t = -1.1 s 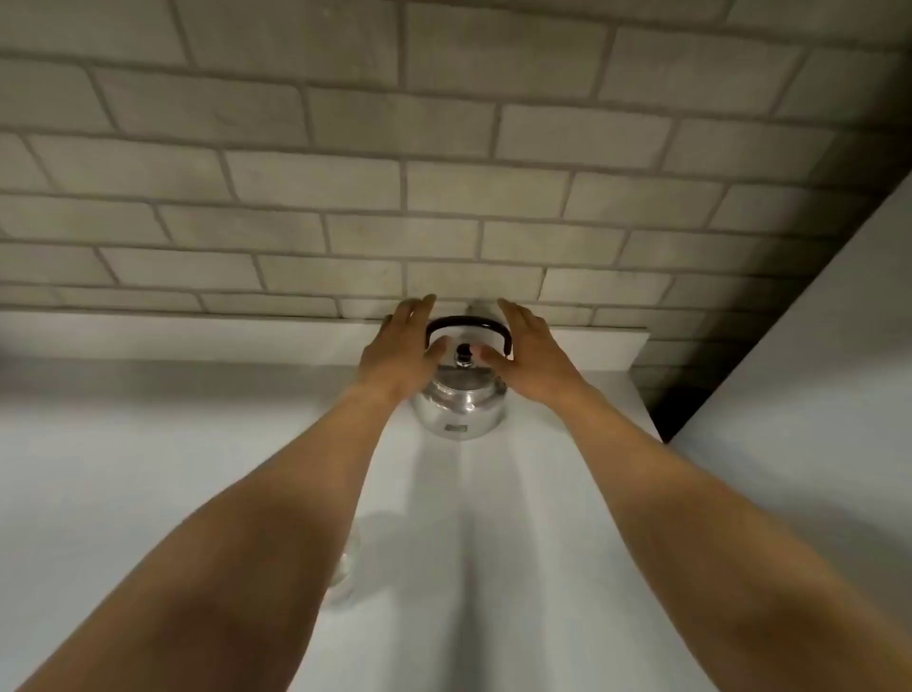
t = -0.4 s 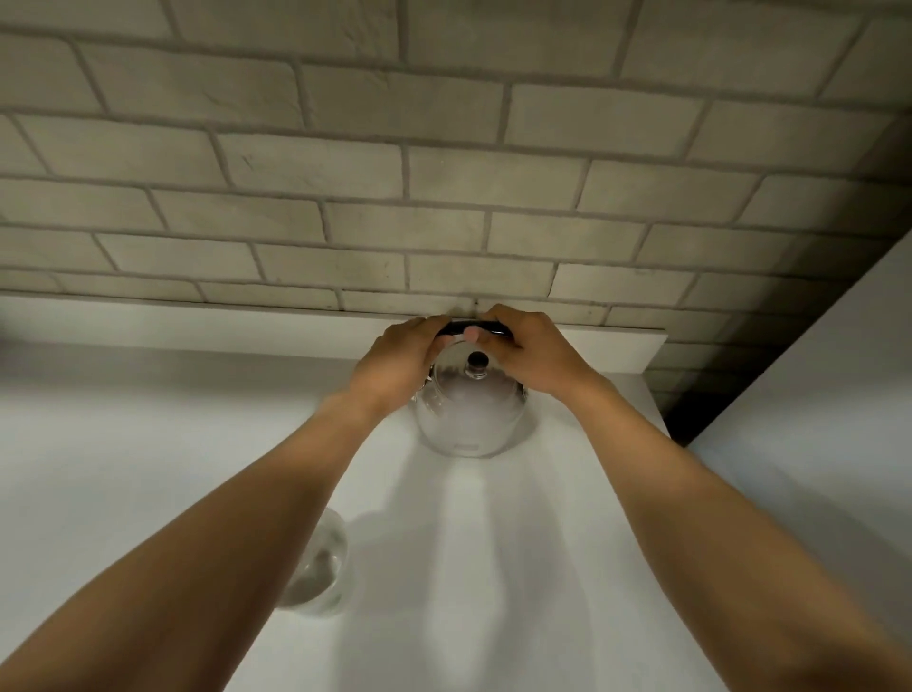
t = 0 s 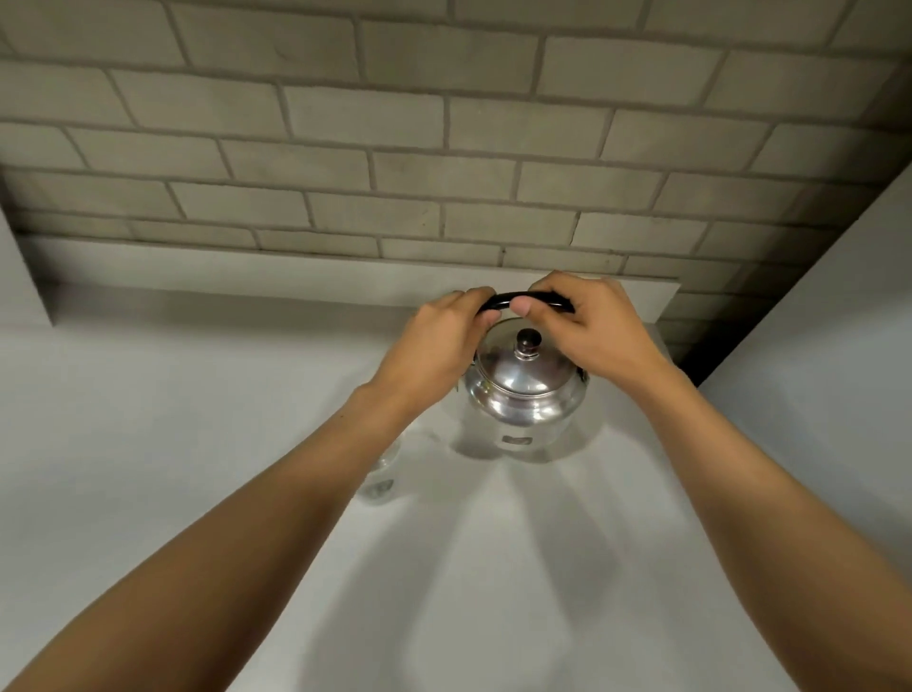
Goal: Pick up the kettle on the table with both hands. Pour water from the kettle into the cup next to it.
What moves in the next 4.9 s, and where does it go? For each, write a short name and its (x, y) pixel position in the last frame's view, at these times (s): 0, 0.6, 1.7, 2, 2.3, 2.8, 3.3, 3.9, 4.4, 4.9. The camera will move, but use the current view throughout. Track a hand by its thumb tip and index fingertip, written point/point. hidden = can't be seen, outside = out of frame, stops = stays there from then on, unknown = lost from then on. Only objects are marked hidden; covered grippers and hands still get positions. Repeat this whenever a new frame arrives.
silver kettle with black handle: (524, 381) (539, 449) (516, 437) (516, 430) (521, 428) (536, 427) (533, 417) (528, 415) (523, 414) (518, 412)
left hand: (491, 310)/(493, 298) (533, 485)/(523, 427) (486, 450)/(472, 410) (483, 446)/(467, 405) (483, 443)/(469, 402) (492, 441)/(480, 399) (488, 438)/(476, 396) (480, 436)/(469, 393) (474, 436)/(463, 392) (471, 439)/(458, 394)
right hand: (519, 298)/(522, 305) (523, 365)/(533, 366) (393, 357)/(416, 339) (373, 364)/(404, 342) (360, 366)/(394, 343) (368, 363)/(409, 342) (367, 362)/(406, 345) (362, 367)/(401, 347) (354, 370)/(398, 350) (351, 371)/(401, 352)

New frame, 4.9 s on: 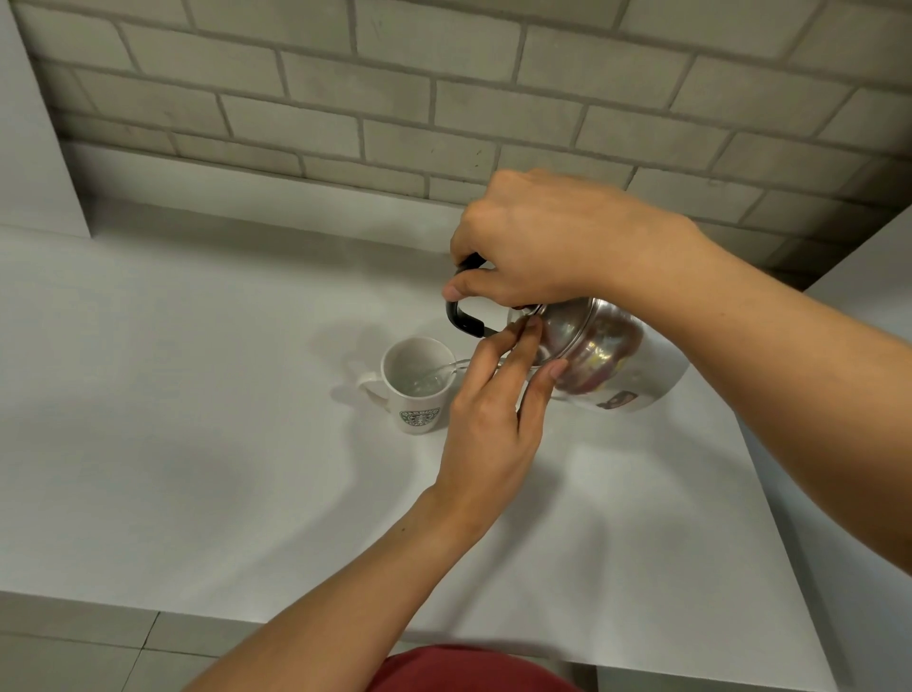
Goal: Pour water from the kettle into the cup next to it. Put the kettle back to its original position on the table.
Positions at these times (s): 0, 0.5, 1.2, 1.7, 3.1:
silver kettle with black handle: (593, 341) (580, 341) (561, 369) (586, 374) (519, 262)
left hand: (544, 363)/(533, 321) (535, 363)/(522, 323) (530, 369)/(518, 344) (557, 303)/(570, 268) (501, 207)/(513, 196)
right hand: (440, 285)/(482, 275) (428, 286)/(471, 273) (523, 278)/(530, 274) (602, 293)/(596, 287) (562, 220)/(550, 208)

